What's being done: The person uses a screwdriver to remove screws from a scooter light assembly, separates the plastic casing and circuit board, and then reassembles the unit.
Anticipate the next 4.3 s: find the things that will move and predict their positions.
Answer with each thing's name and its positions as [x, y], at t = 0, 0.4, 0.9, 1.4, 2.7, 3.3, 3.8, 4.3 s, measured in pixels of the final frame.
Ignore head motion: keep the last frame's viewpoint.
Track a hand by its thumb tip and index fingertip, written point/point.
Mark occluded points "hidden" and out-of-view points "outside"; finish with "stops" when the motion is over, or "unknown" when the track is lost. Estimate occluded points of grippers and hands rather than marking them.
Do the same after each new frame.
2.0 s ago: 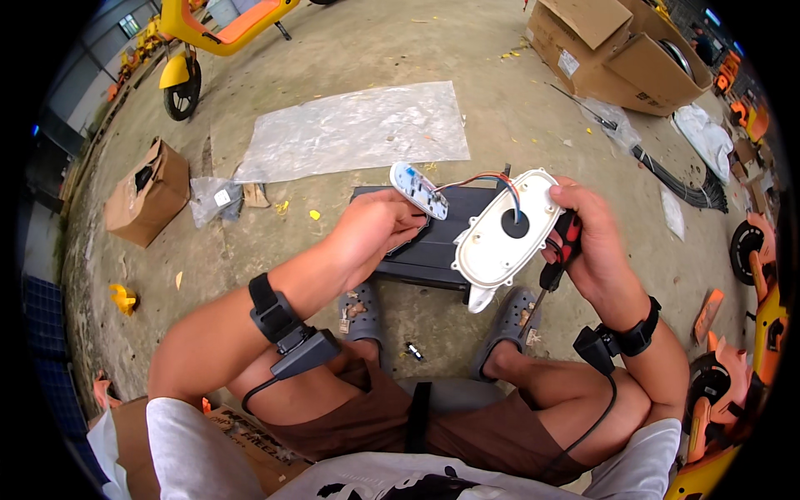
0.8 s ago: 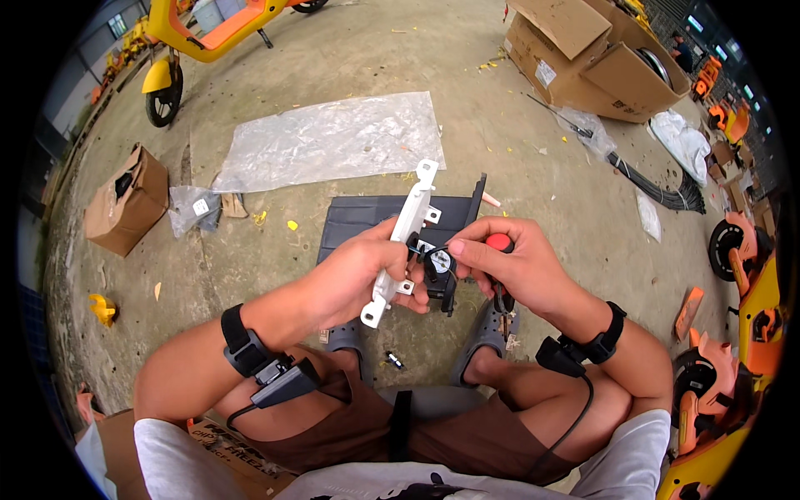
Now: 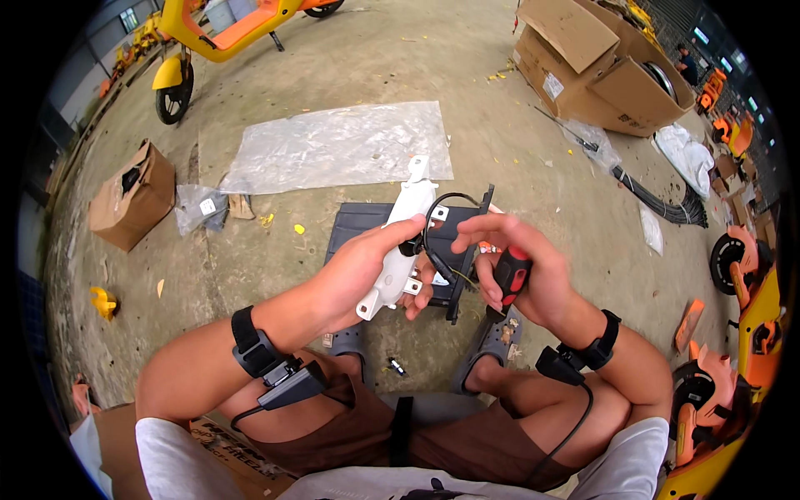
white oval plastic light casing: [402, 237] [413, 248] [403, 248] [386, 248] [415, 240] [436, 204] [431, 197] [428, 191]
black and red screwdriver: [506, 282] [481, 266] [490, 264] [517, 269] [445, 210] hidden hidden hidden
left hand: [416, 217]/[436, 258] [430, 224]/[446, 272] [416, 219]/[432, 255] [399, 225]/[413, 250] [436, 204]/[440, 212] [444, 205]/[447, 217] [456, 205]/[448, 212] [428, 210]/[410, 185]
right hand: [513, 213]/[460, 234] [437, 271]/[437, 265] [445, 265]/[447, 261] [475, 238]/[476, 234] [431, 213]/[441, 200] [432, 228]/[444, 228] [434, 211]/[436, 225] [452, 221]/[448, 231]

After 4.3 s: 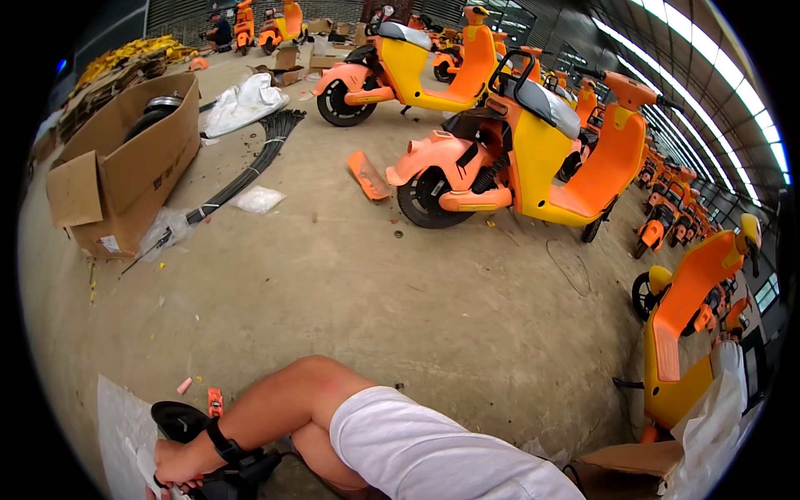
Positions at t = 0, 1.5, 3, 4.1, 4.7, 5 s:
left hand: [164, 491]/[151, 482] [164, 494]/[167, 488] [170, 491]/[172, 489] [164, 495]/[169, 488] stops
right hand: [169, 480]/[176, 485] [166, 474]/[176, 476] [155, 463]/[170, 473] [157, 468]/[172, 476] [154, 472]/[175, 488] [149, 469]/[171, 489]

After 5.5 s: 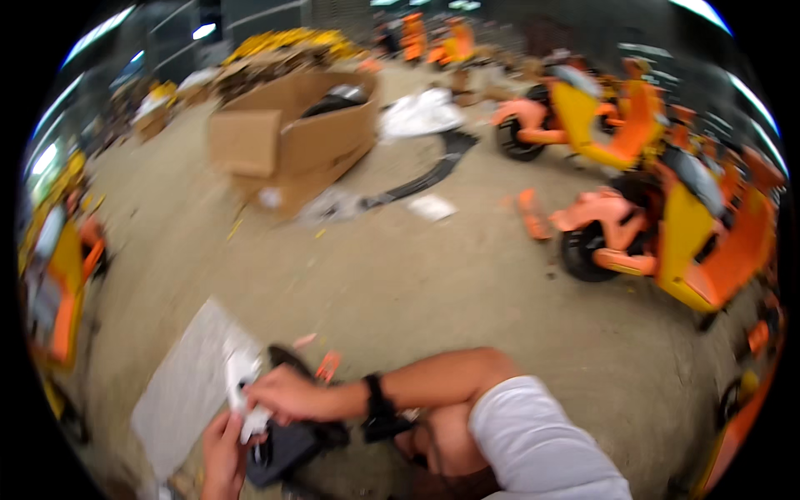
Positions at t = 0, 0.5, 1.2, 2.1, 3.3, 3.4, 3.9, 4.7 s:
white oval plastic light casing: [245, 387] [260, 406] [254, 414] [265, 411] [260, 413] [258, 420] [274, 426] [272, 426]
oval LED circuit board with silver reflector: hidden [252, 425] [244, 418] [250, 414] [269, 422] [265, 428] [276, 427] [273, 426]
left hand: [238, 408]/[254, 405] [236, 409]/[256, 403] [237, 420]/[247, 397] [269, 435]/[243, 398] [274, 442]/[253, 416] [271, 445]/[250, 419] [282, 454]/[266, 421] [279, 450]/[266, 421]
right hand: [249, 387]/[257, 409] [273, 411]/[288, 428] [270, 408]/[287, 431] [277, 413]/[270, 412] [291, 423]/[280, 414] [279, 422]/[274, 414] [274, 407]/[283, 410] [274, 413]/[281, 415]

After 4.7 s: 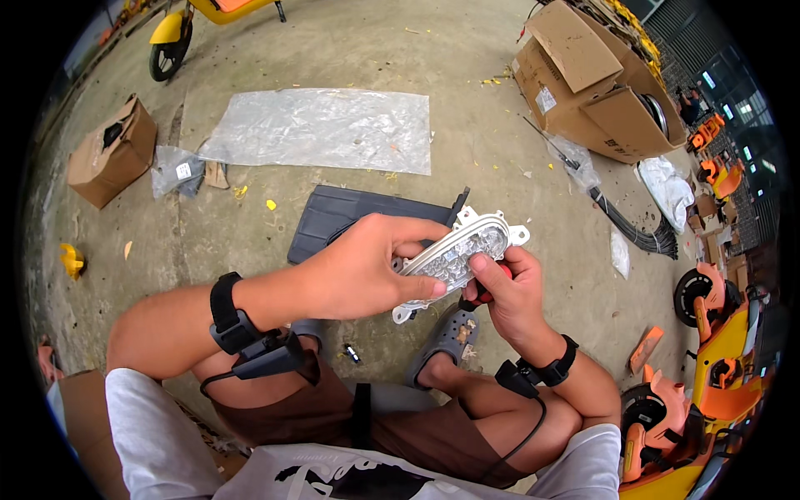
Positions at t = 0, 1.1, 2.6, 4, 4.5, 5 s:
white oval plastic light casing: [456, 259] [472, 242] [438, 265] [305, 142] [298, 151] [302, 155]
oval LED circuit board with silver reflector: [459, 260] [473, 245] [437, 266] [306, 142] [298, 150] [302, 154]
black and red screwdriver: [481, 290] [492, 286] hidden [451, 243] [422, 226] [423, 229]
left hand: [444, 289]/[455, 248] [446, 283]/[460, 240] [438, 259]/[445, 260] [298, 113]/[318, 122] [285, 119]/[303, 132] [291, 130]/[311, 138]
right hand: [478, 252]/[469, 257] [504, 235]/[493, 237] [453, 256]/[445, 268] [461, 226]/[474, 205] [433, 223]/[442, 213] [433, 226]/[441, 219]

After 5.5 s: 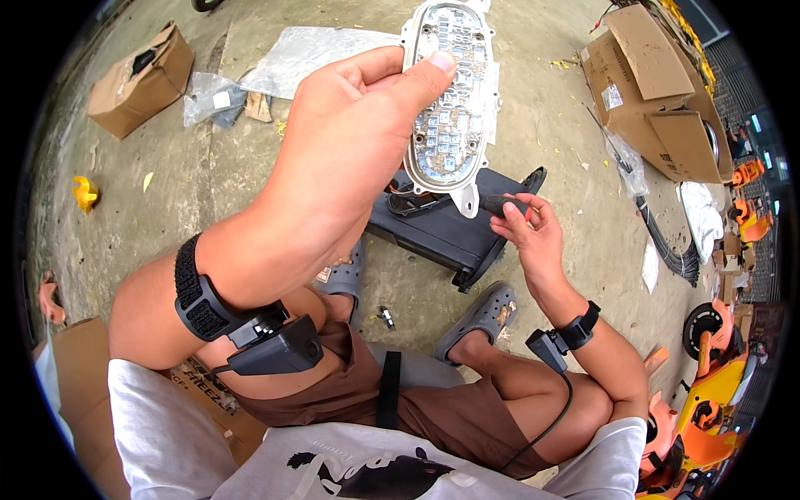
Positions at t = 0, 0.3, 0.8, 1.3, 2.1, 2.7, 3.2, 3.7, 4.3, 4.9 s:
white oval plastic light casing: [449, 97] [437, 97] [416, 103] [430, 132] [442, 146] [442, 153] [438, 151] [437, 158] [442, 172] [441, 194]
oval LED circuit board with silver reflector: [449, 96] [438, 96] [416, 102] [430, 131] [442, 146] [442, 153] [438, 151] [439, 158] [443, 172] [442, 196]
black and red screwdriver: [499, 205] [498, 200] [524, 188] [607, 167] [592, 192] [591, 202] [598, 203] [609, 209] [613, 213] [622, 226]
small metal screw: hidden hidden hidden [482, 68] [448, 90] [448, 102] [448, 101] [456, 112] [462, 124] [488, 152]
left hand: [450, 63]/[464, 85] [439, 61]/[454, 78] [418, 75]/[432, 89] [431, 106]/[444, 120] [449, 123]/[459, 136] [452, 127]/[462, 142] [451, 131]/[457, 136] [455, 143]/[458, 142] [455, 154]/[459, 160] [457, 176]/[460, 178]
right hand: [511, 204]/[516, 197] [521, 203]/[524, 196] [559, 196]/[559, 191] [655, 211]/[654, 189] [631, 251]/[650, 215] [627, 263]/[649, 227] [640, 266]/[654, 220] [660, 263]/[673, 210] [664, 285]/[698, 210] [661, 290]/[709, 218]

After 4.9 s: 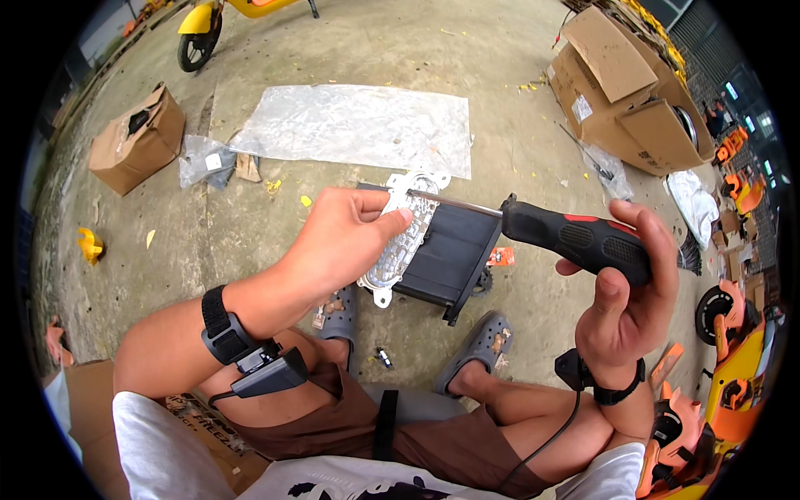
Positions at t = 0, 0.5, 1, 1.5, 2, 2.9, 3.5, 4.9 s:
white oval plastic light casing: [399, 235] [404, 246] [404, 254] [407, 256] [410, 254] stops
oval LED circuit board with silver reflector: [400, 236] [405, 247] [405, 255] [408, 257] [412, 256] stops
black and red screwdriver: [550, 232] [545, 236] [547, 225] [556, 229] [571, 223] [580, 237] [574, 234] [564, 236]
small metal screw: [409, 192] [419, 206] [421, 214] [429, 218] [435, 217] [445, 228] [442, 222] [452, 229]
left hand: [409, 217]/[416, 218] [415, 230]/[418, 235] [416, 237]/[421, 242] [418, 239]/[421, 243] [421, 237]/[422, 238] [427, 255]/[426, 249] stops
right hand: [606, 285]/[649, 198] [585, 291]/[643, 207] [617, 264]/[640, 191] [634, 262]/[653, 190] [629, 271]/[690, 183] [647, 295]/[711, 186] [607, 262]/[691, 193] [635, 282]/[667, 182]

